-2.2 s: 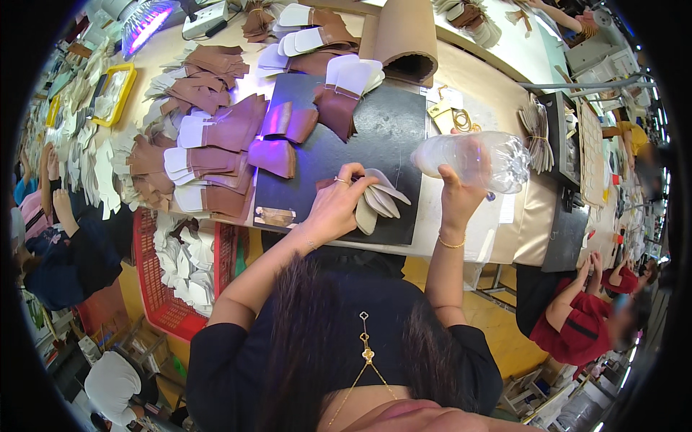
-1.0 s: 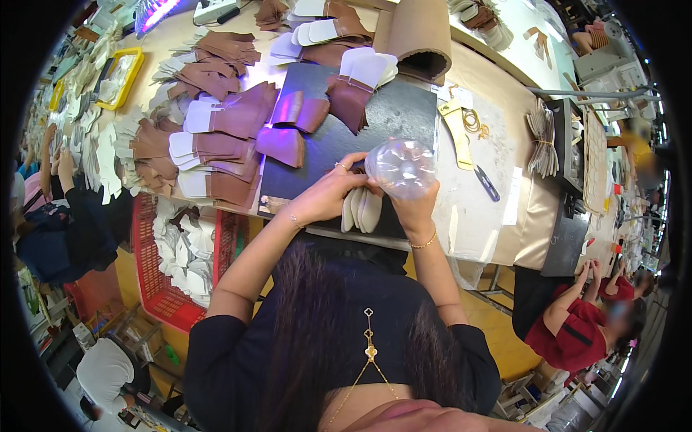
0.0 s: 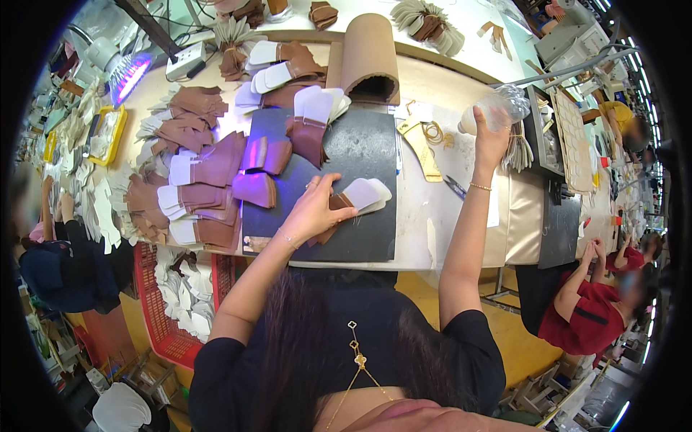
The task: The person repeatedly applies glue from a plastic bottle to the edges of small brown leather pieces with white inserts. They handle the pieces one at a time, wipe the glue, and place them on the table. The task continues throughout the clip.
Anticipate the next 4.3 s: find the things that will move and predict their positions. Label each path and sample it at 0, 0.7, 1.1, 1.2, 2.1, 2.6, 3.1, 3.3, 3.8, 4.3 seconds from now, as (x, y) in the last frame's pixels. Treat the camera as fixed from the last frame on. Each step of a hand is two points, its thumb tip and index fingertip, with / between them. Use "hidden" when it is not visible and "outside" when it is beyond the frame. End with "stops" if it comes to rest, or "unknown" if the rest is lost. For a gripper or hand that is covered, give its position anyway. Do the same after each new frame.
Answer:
stack of wide brown and white leather pieces: (348, 205) (337, 213) (197, 178) stops
bunch of narrow brown leather strips with white tips: (496, 38) (496, 38) (496, 38) (496, 38) (496, 38) (493, 33) (484, 40) (478, 45) (471, 54) (471, 55)
left hand: (348, 212)/(334, 178) (334, 224)/(325, 212) (192, 192)/(195, 189) (192, 200)/(198, 198) (390, 234)/(390, 206) (365, 234)/(371, 213) (367, 236)/(377, 220) (377, 233)/(386, 215) (370, 238)/(378, 218) (365, 242)/(374, 228)
right hand: (472, 107)/(497, 107) (482, 109)/(510, 107) (512, 138)/(525, 136) (515, 142)/(528, 139) (493, 41)/(509, 39) (477, 27)/(497, 30) (474, 47)/(478, 41) (476, 48)/(486, 39) (469, 35)/(479, 32) (471, 26)/(476, 35)

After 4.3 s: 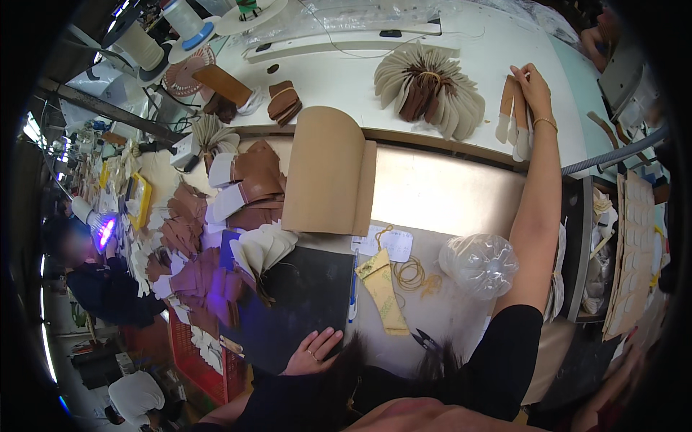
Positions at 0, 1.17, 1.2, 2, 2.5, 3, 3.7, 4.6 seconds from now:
bunch of narrow brown leather strips with white tips: (515, 110) (560, 52) (564, 55) (247, 364) (254, 349) (236, 329) (224, 324) (229, 326)
left hand: (330, 359)/(342, 349) (342, 364)/(344, 345) (339, 365)/(341, 345) (249, 351)/(277, 326) (245, 353)/(275, 334) (231, 333)/(261, 310) (209, 323)/(250, 307) (210, 328)/(261, 311)
right hand: (510, 66)/(520, 78) outside outside (252, 408)/(253, 409) (276, 339)/(279, 327) (255, 405)/(253, 388) outside/(222, 431) outside/(228, 427)

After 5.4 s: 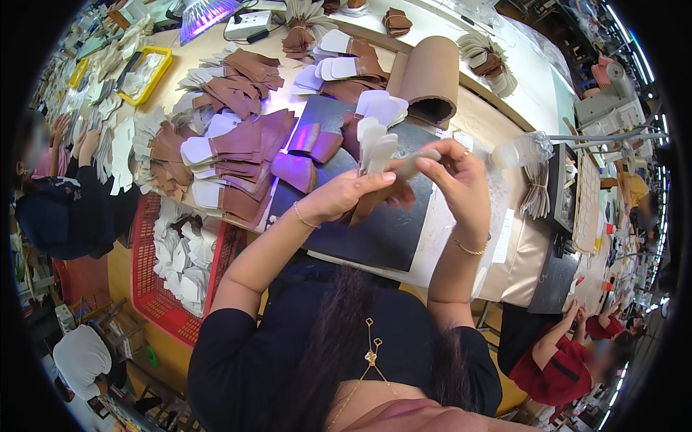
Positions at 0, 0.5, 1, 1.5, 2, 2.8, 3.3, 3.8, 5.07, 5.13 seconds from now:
clear plastic glue bottle: (521, 150) (521, 150) (521, 150) (521, 150) (521, 150) (521, 150) (521, 150) (521, 150) (466, 145) (464, 144)
bunch of narrow brown leather strips with white tips: (374, 175) (379, 187) (363, 165) (371, 177) (345, 157) (164, 171) (176, 148) (163, 149) stops
stack of wide brown and white leather pieces: (374, 113) (374, 113) (374, 113) (374, 113) (374, 113) (374, 113) (374, 113) (374, 113) (387, 132) (387, 132)
left hand: (393, 173)/(412, 175) (372, 155)/(425, 189) (381, 162)/(399, 174) (349, 143)/(407, 177) (328, 145)/(374, 141) (135, 163)/(150, 142) (155, 138)/(136, 140) (123, 147)/(104, 150) (381, 126)/(360, 89) (381, 128)/(361, 90)
right hand: (415, 165)/(419, 156) (400, 157)/(411, 144) (438, 249)/(461, 240) (390, 165)/(395, 159) (424, 185)/(374, 130) (295, 208)/(287, 201) (320, 176)/(312, 169) (451, 154)/(451, 146) (496, 152)/(454, 133) (487, 147)/(441, 130)

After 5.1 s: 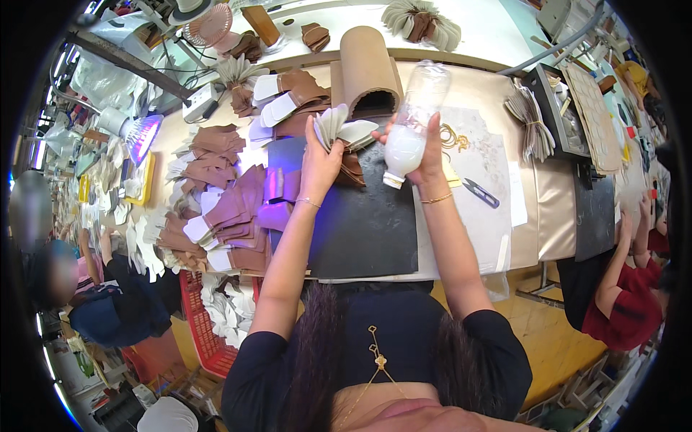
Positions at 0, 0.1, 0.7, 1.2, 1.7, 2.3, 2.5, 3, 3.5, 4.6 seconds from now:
clear plastic glue bottle: (415, 121) (410, 122) (369, 131) (486, 124) (456, 205) (472, 197) (369, 246) (377, 209) (417, 235) (400, 167)
stack of wide brown and white leather pieces: (344, 143) (343, 143) (276, 166) (364, 222) (374, 211) (377, 212) (370, 207) (362, 220) (376, 213) (378, 221)
left hand: (339, 139)/(307, 115) (339, 141)/(306, 115) (276, 161)/(281, 140) (378, 244)/(364, 198) (376, 232)/(376, 212) (371, 217)/(373, 201) (369, 214)/(371, 198) (367, 213)/(369, 196) (371, 216)/(375, 201) (379, 235)/(387, 213)
right hand: (455, 111)/(407, 112) (442, 111)/(390, 116) (379, 123)/(357, 130) (522, 134)/(466, 108) (439, 218)/(471, 165) (430, 198)/(457, 167) (380, 234)/(385, 203) (380, 206)/(384, 173) (405, 232)/(432, 195) (440, 153)/(401, 144)

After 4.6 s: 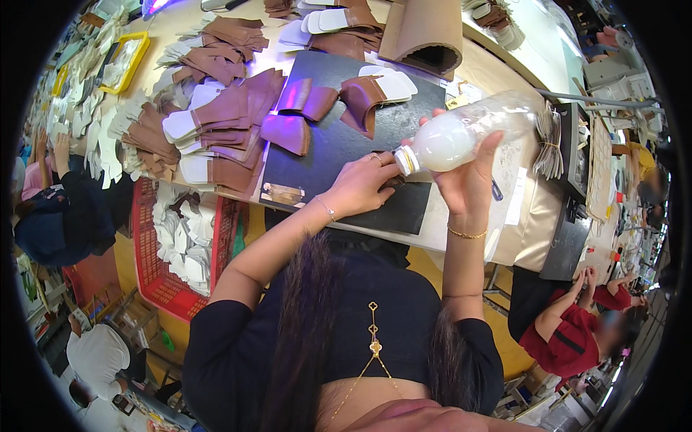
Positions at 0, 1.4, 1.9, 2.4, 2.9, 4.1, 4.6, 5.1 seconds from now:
clear plastic glue bottle: (467, 132) (430, 109) (521, 179) (483, 193) (508, 178) (517, 189) (490, 168) (500, 151)
left hand: (387, 190)/(402, 171) (383, 183)/(394, 171) (379, 185)/(393, 171) (373, 186)/(397, 174) (373, 194)/(395, 181) (378, 193)/(395, 178) stops
right hand: (503, 137)/(453, 110) (406, 130)/(435, 108) (484, 167)/(527, 149) (445, 184)/(483, 165) (467, 165)/(500, 157) (490, 183)/(517, 164) (453, 159)/(479, 149) (463, 146)/(490, 139)

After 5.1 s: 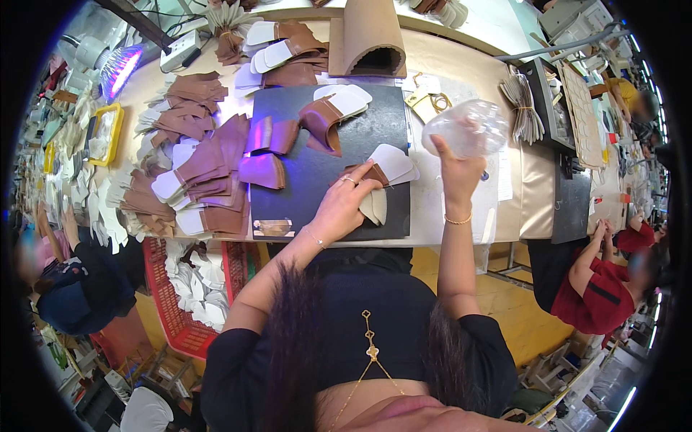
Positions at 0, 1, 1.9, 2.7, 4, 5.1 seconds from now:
clear plastic glue bottle: (467, 131) (466, 173) (484, 159) (387, 145) (470, 130) (470, 170)
stack of wide brown and white leather pieces: (377, 177) (378, 180) (377, 180) (376, 194) (377, 179) (384, 180)
left hand: (365, 205)/(376, 188) (356, 207)/(375, 192) (361, 206)/(384, 173) (360, 208)/(383, 184) (363, 209)/(374, 158) (355, 205)/(388, 183)
right hand: (429, 138)/(454, 123) (423, 175)/(450, 153) (445, 156)/(481, 136) (372, 160)/(389, 136) (501, 130)/(463, 111) (432, 164)/(462, 149)

